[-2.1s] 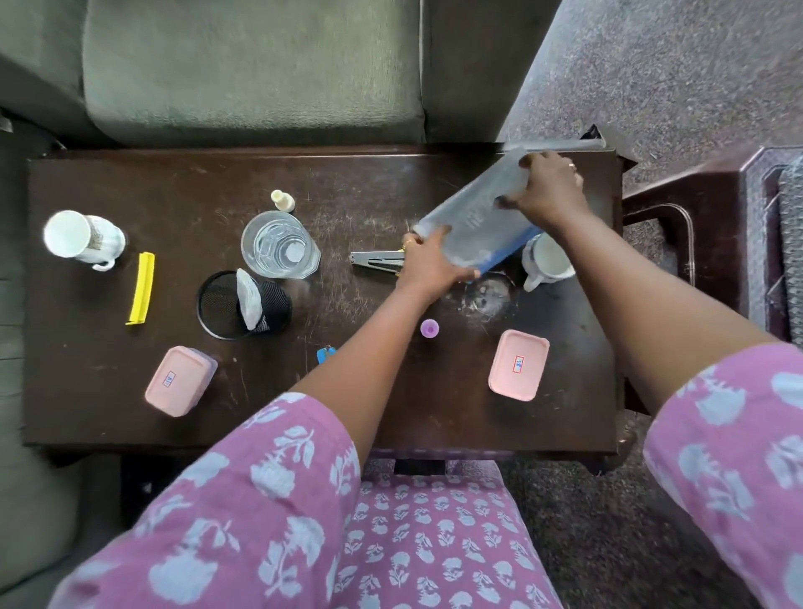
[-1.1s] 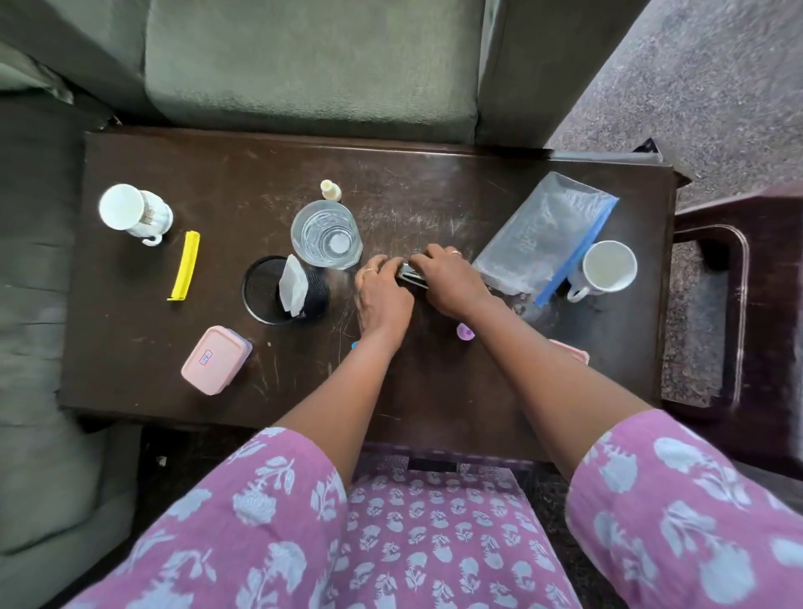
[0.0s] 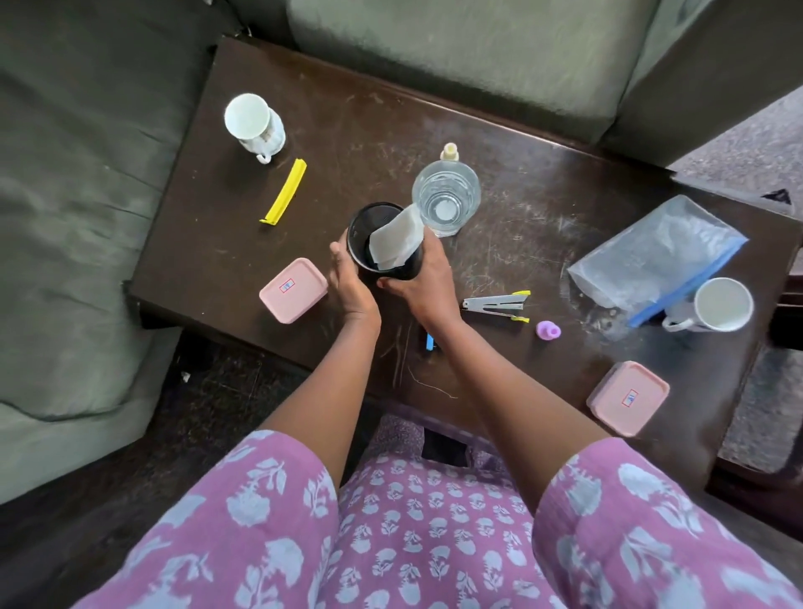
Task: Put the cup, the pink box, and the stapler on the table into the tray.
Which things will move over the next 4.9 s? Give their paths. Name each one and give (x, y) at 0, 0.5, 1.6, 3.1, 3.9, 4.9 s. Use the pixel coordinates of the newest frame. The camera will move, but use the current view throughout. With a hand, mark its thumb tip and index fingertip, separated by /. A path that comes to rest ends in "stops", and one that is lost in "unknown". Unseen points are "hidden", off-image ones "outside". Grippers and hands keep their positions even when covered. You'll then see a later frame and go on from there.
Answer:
black mesh holder with tissue: (385, 241) (412, 263) (518, 220) (511, 216) stops
white mug: (718, 306) (718, 306) (718, 306) (717, 303) (637, 146) (571, 121)
white mug: (255, 126) (255, 126) (255, 126) (255, 126) (255, 126) (319, 50)
left hand: (333, 245)/(349, 227) (353, 272)/(369, 255) (463, 228)/(412, 184) (630, 310)/(610, 272) (455, 154)/(461, 112) (340, 69)/(298, 23)
right hand: (378, 286)/(412, 225) (394, 300)/(435, 242) (491, 252)/(539, 215) (687, 305)/(737, 281) (596, 165)/(651, 112) (533, 139)/(608, 95)

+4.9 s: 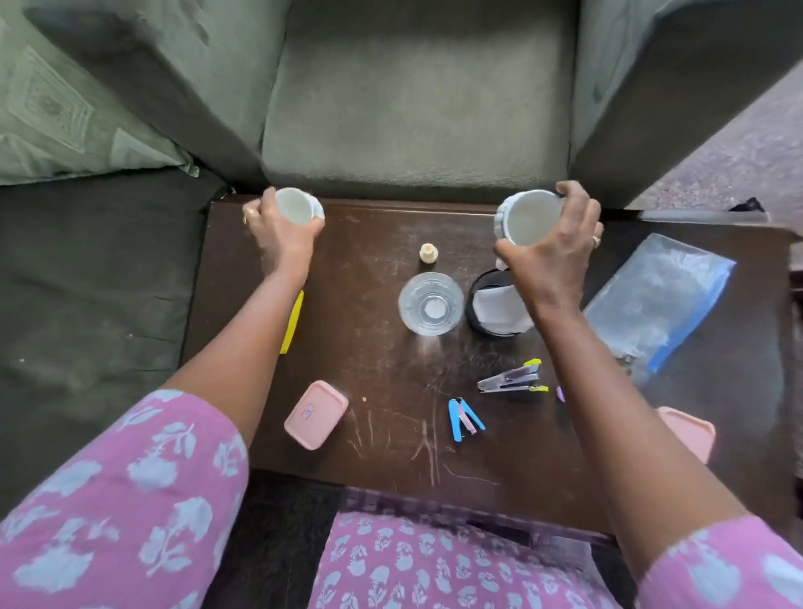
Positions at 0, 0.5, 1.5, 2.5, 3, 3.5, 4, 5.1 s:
white mug: (529, 221) outside outside outside outside stops
white mug: (296, 208) outside outside outside outside stops
pink lidded box: (688, 434) (688, 434) (688, 434) (688, 434) (688, 434) (671, 426) (654, 418) (659, 384)
pink lidded box: (316, 414) (316, 414) (316, 414) (316, 414) (316, 414) (316, 414) (316, 414) (495, 413)
left hand: (318, 217)/(275, 191) outside outside outside outside (618, 375)/(608, 361) (424, 405)/(413, 380) (499, 436)/(473, 375)
right hand: (501, 239)/(556, 188) outside outside unknown

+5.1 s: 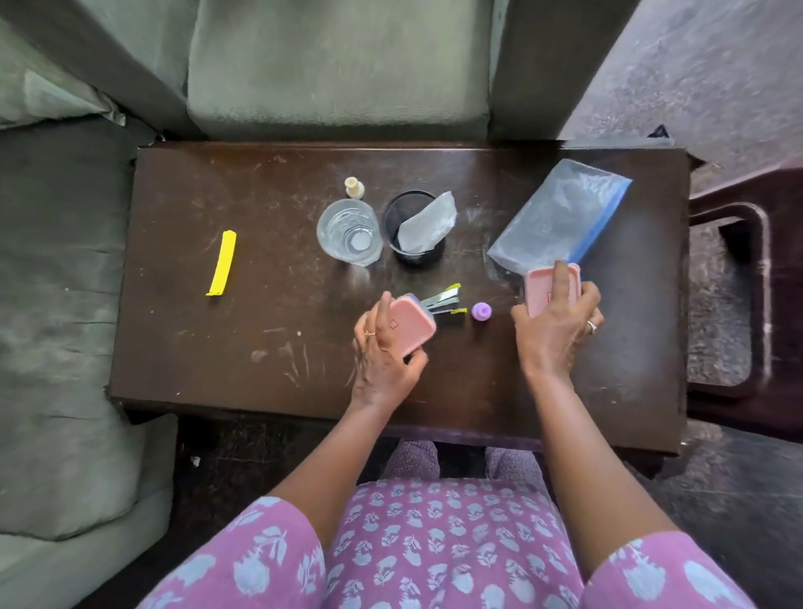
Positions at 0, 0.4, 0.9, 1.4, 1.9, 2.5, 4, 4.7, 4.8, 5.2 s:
grey and yellow stapler: (443, 301) (443, 301) (443, 301) (443, 301) (443, 301) (443, 301) (441, 288) outside outside outside
pink lidded box: (552, 289) (670, 264) outside outside outside outside stops
pink lidded box: (406, 325) (596, 255) outside outside outside outside stops
small blue stapler: (394, 343) (394, 343) (394, 343) (394, 343) (394, 343) (394, 343) (415, 312) outside outside outside
left hand: (417, 351)/(386, 291) (599, 288)/(573, 225) outside outside outside (689, 229)/(679, 219) (424, 317)/(406, 299) outside outside outside
right hand: (522, 308)/(559, 262) (635, 275)/(704, 259) outside outside outside (746, 237)/(731, 227) (461, 300)/(454, 286) outside outside outside

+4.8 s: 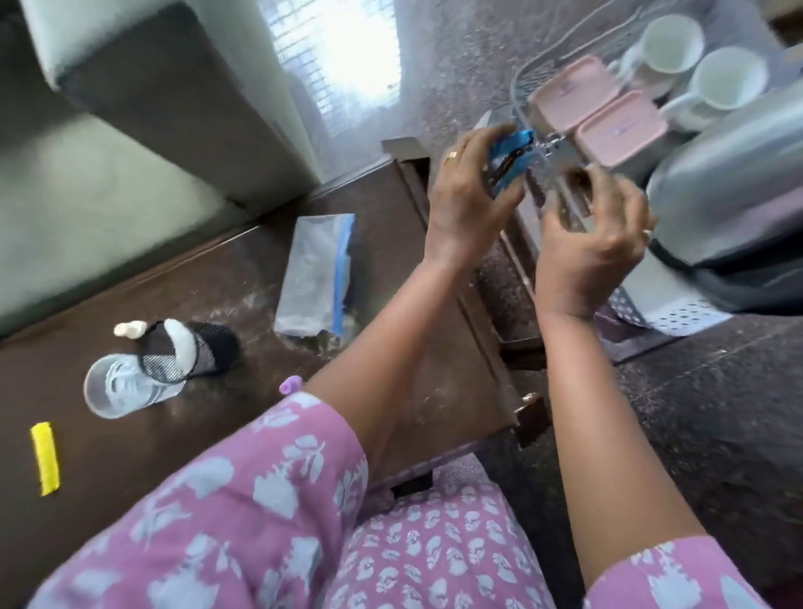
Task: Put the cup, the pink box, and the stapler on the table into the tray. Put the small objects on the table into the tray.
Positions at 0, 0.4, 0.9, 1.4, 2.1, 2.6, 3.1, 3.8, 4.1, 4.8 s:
grey and yellow stapler: (565, 182) (631, 232) (633, 254) (640, 267) stops
small blue stapler: (511, 157) (619, 191) (611, 205) (603, 220) stops
small purple bottle: (291, 384) (291, 384) (291, 384) (291, 384) (281, 391) hidden hidden (247, 362) (293, 318) (631, 186)
small cream bottle: (130, 329) (130, 329) (130, 329) (130, 329) (130, 329) (130, 329) (131, 329) (68, 331) (193, 276) (592, 154)
left hand: (511, 181)/(499, 135) (600, 190)/(616, 174) (630, 221)/(614, 200) (452, 252)/(459, 237) (244, 431)/(250, 412) (80, 385)/(77, 372) (137, 333)/(131, 317) (74, 333)/(63, 327) (204, 283)/(192, 267) (599, 154)/(591, 134)
right hand: (560, 192)/(584, 173) (635, 249)/(641, 237) (647, 261)/(654, 251) (477, 249)/(472, 247) (274, 401)/(269, 371) (262, 395)/(250, 388) (249, 389)/(236, 380) (261, 364)/(250, 358) (303, 321)/(297, 313) (624, 178)/(634, 184)

